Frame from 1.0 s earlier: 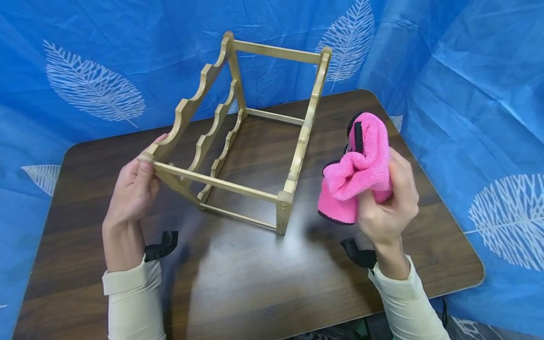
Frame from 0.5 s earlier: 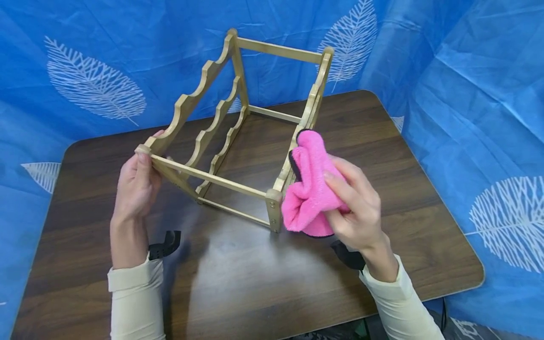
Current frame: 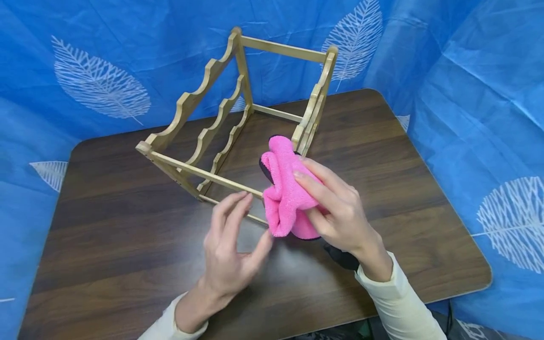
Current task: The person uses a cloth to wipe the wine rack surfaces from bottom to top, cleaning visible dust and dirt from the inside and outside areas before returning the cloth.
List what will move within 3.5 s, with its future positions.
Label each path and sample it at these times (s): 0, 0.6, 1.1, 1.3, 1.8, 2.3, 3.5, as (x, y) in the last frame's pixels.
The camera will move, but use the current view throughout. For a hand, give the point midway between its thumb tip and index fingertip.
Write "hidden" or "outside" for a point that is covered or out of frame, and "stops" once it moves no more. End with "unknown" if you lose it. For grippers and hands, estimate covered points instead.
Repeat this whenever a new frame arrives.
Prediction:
pink cloth with black trim: (289, 190) (306, 177) (326, 171) (341, 165) (359, 145) (322, 142) hidden
left hand: (261, 209) (271, 197) (249, 200) (227, 200) (182, 185) (170, 165) unknown
right hand: (299, 188) (314, 176) (336, 164) (353, 154) (369, 138) (331, 136) unknown

